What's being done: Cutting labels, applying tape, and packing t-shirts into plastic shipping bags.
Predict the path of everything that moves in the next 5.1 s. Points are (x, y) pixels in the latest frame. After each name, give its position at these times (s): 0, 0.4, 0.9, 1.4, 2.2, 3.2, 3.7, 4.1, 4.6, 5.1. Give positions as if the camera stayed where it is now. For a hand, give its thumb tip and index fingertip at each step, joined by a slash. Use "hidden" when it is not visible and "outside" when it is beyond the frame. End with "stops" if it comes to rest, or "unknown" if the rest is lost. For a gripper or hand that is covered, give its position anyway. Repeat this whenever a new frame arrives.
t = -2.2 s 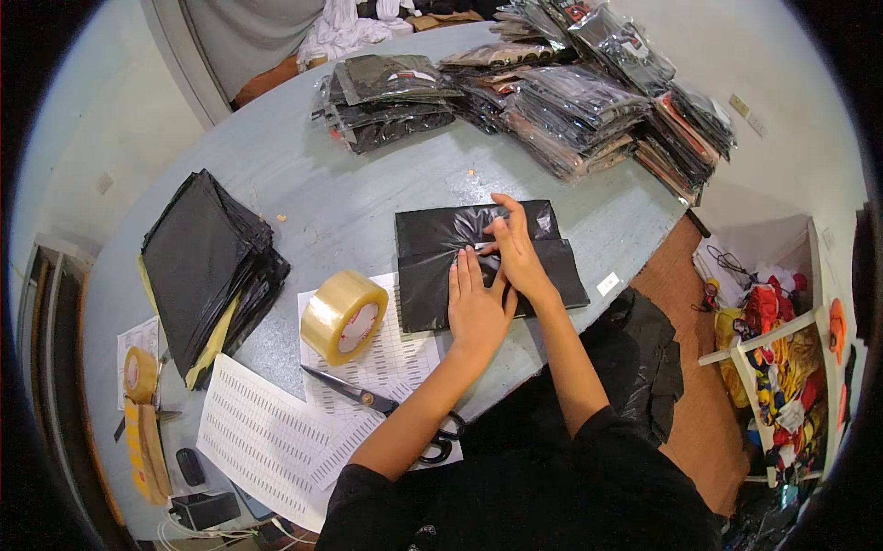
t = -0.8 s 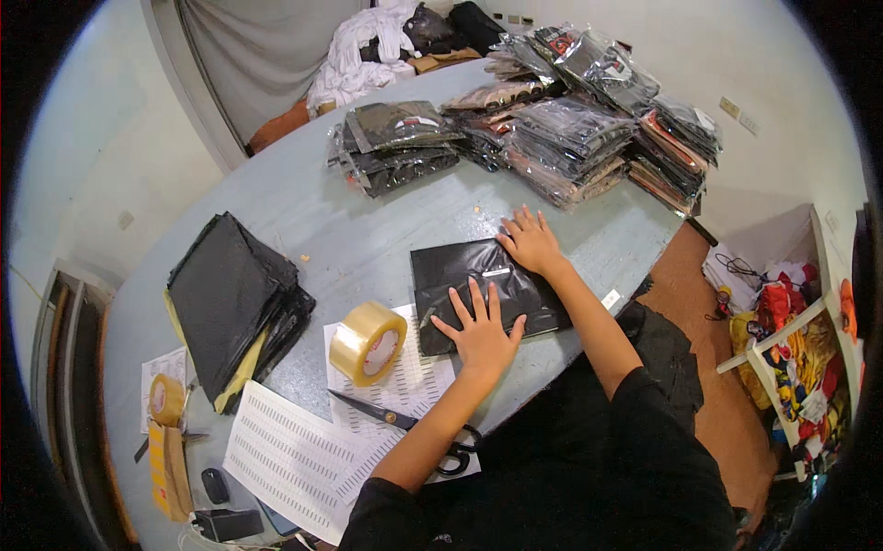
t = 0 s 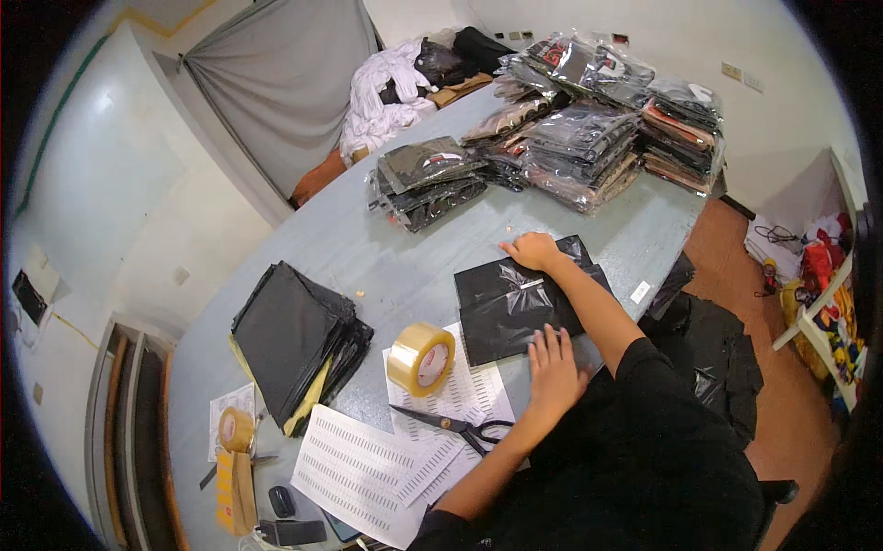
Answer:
sealed black parcel with white label: (531, 296) (562, 314) (652, 350) (671, 355) (792, 353) hidden hidden hidden hidden hidden
left hand: (582, 363)/(563, 331) (610, 391)/(585, 355) (630, 398)/(612, 382) (656, 394)/(651, 373) (677, 400)/(679, 388) (670, 385)/(686, 392) (574, 361)/(624, 309) (351, 281)/(359, 267) (338, 328)/(337, 329) (335, 330)/(328, 327)
right hand: (500, 246)/(520, 253) (563, 279)/(578, 272) (691, 329)/(682, 328) (706, 359)/(701, 353) (773, 352)/(806, 332) (652, 325)/(651, 326) (651, 186)/(666, 166) (382, 257)/(376, 260) (377, 325)/(368, 324) (378, 330)/(369, 329)

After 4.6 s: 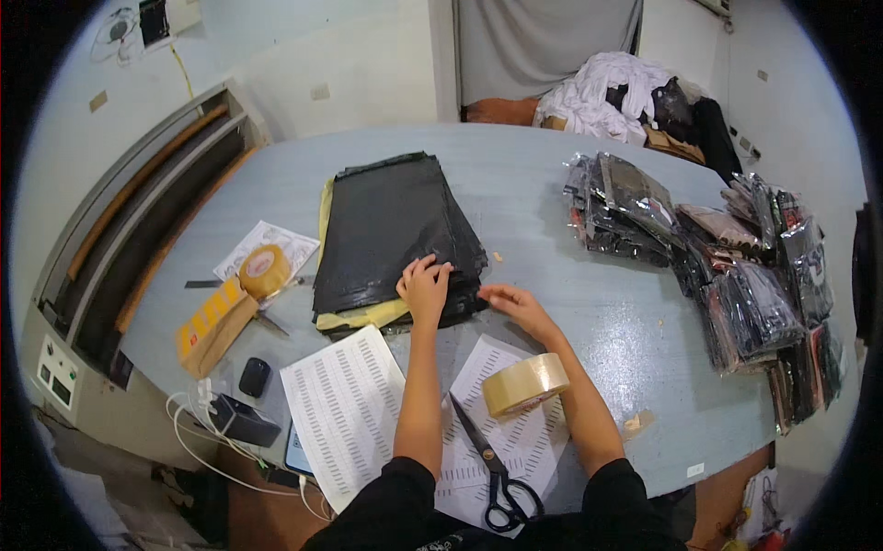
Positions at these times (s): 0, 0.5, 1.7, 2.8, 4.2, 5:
flat black plastic shipping bag: (386, 231) (382, 234) (421, 300) (657, 361) (642, 424) (633, 392)
left hand: (447, 269)/(444, 267) (443, 268)/(438, 259) (251, 272)/(249, 259) (589, 205)/(588, 207) (667, 341)/(666, 321) (662, 307)/(662, 286)
right hand: (491, 301)/(481, 291) (485, 306)/(476, 296) (612, 275)/(610, 270) (742, 386)/(734, 389) (661, 525)/(685, 503) (640, 508)/(648, 490)

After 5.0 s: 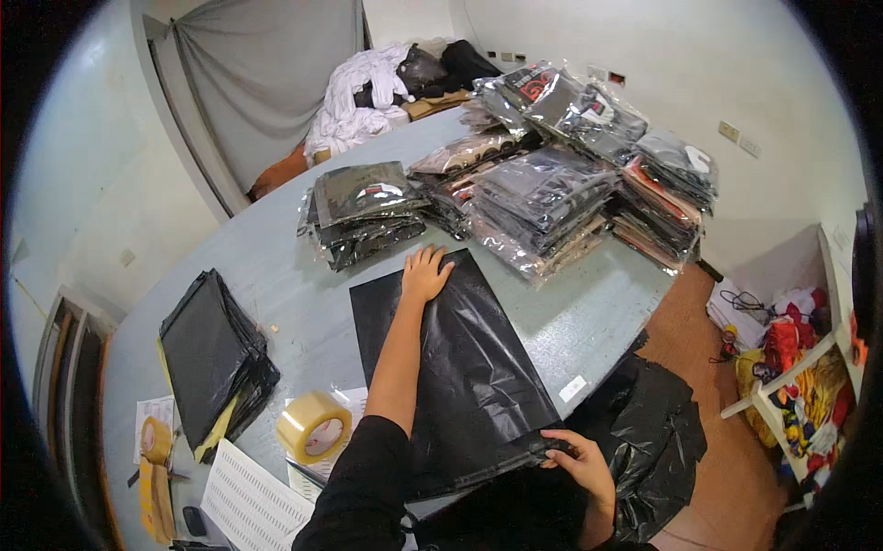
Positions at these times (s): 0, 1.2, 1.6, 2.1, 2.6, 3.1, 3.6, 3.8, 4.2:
flat black plastic shipping bag: (448, 365) (435, 355) (435, 361) (432, 370) stops
left hand: (452, 265)/(443, 247) (470, 316)/(461, 295) (467, 320)/(456, 297) unknown
right hand: (549, 454)/(544, 433) (522, 395)/(531, 365) (528, 402)/(536, 372) (487, 470)/(472, 456) (478, 470)/(455, 457) (468, 464)/(444, 450) (446, 477)/(434, 464) (446, 487)/(429, 472) (422, 511)/(403, 493)

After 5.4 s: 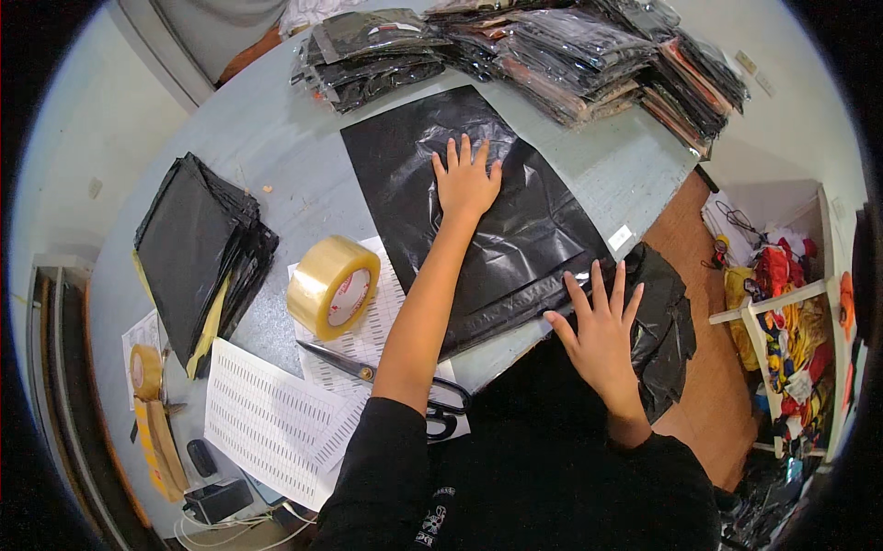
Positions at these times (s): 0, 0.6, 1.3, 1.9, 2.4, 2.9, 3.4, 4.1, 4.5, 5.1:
right hand: (550, 316)/(574, 278) (579, 291)/(596, 270) (600, 273)/(599, 264) (612, 273)/(603, 270) (614, 273)/(615, 268) (598, 277)/(598, 262) (483, 380)/(479, 365) (481, 382)/(480, 358) (537, 332)/(541, 319) (481, 361)/(480, 348)

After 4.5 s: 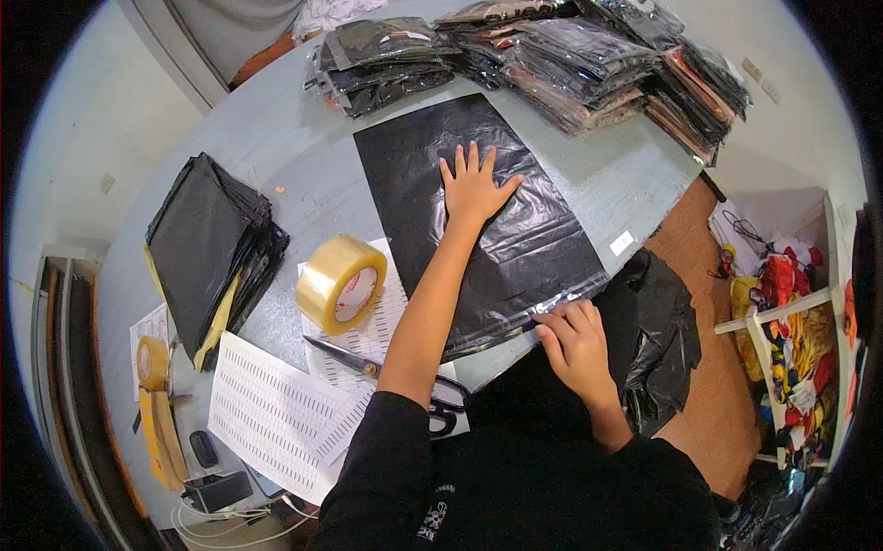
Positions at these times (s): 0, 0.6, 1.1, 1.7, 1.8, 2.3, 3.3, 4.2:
flat black plastic shipping bag: (475, 216) (473, 218) (470, 218) (474, 212) (474, 212) (474, 212) (474, 212) (458, 206)
grey t-shirt in clear plastic wrap: (584, 50) (584, 50) (584, 50) (584, 50) (588, 47) (570, 53) (521, 243) (592, 297)
right hand: (537, 333)/(541, 321) (482, 361)/(481, 348) (592, 283)/(595, 281) (607, 79)/(604, 66) (596, 67)/(594, 55) (546, 87)/(549, 82) (552, 178)/(552, 172) (647, 300)/(647, 278)

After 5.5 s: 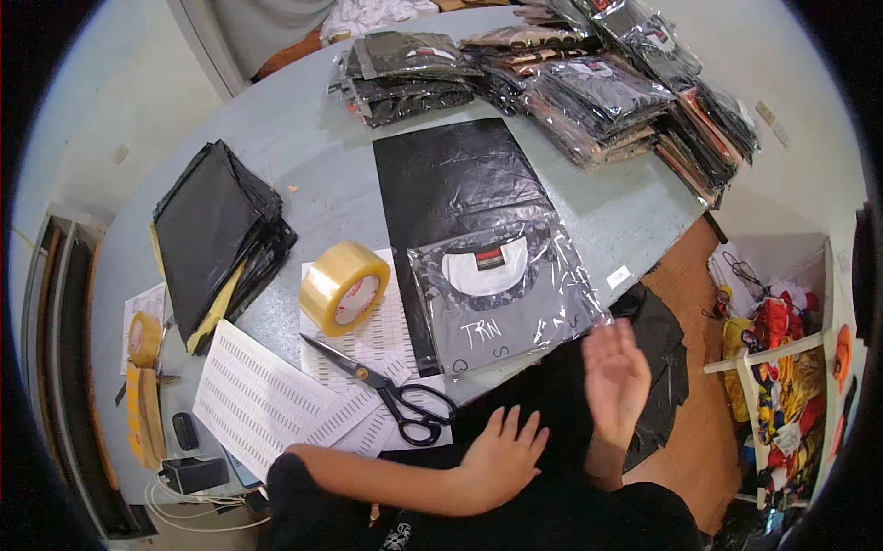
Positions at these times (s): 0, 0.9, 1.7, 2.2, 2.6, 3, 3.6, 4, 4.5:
left hand: (534, 461)/(542, 422) (501, 372)/(475, 328) (535, 396)/(531, 360) (522, 390)/(532, 354) (525, 400)/(530, 369) (524, 392)/(539, 354) (522, 394)/(539, 354) (516, 398)/(530, 357) (516, 400)/(531, 356)
right hand: (627, 343)/(626, 317) (497, 322)/(497, 279) (486, 330)/(463, 302) (428, 312)/(418, 272) (446, 348)/(438, 303) (550, 258)/(562, 221) (525, 271)/(520, 235) (513, 324)/(511, 277) (650, 281)/(623, 263)

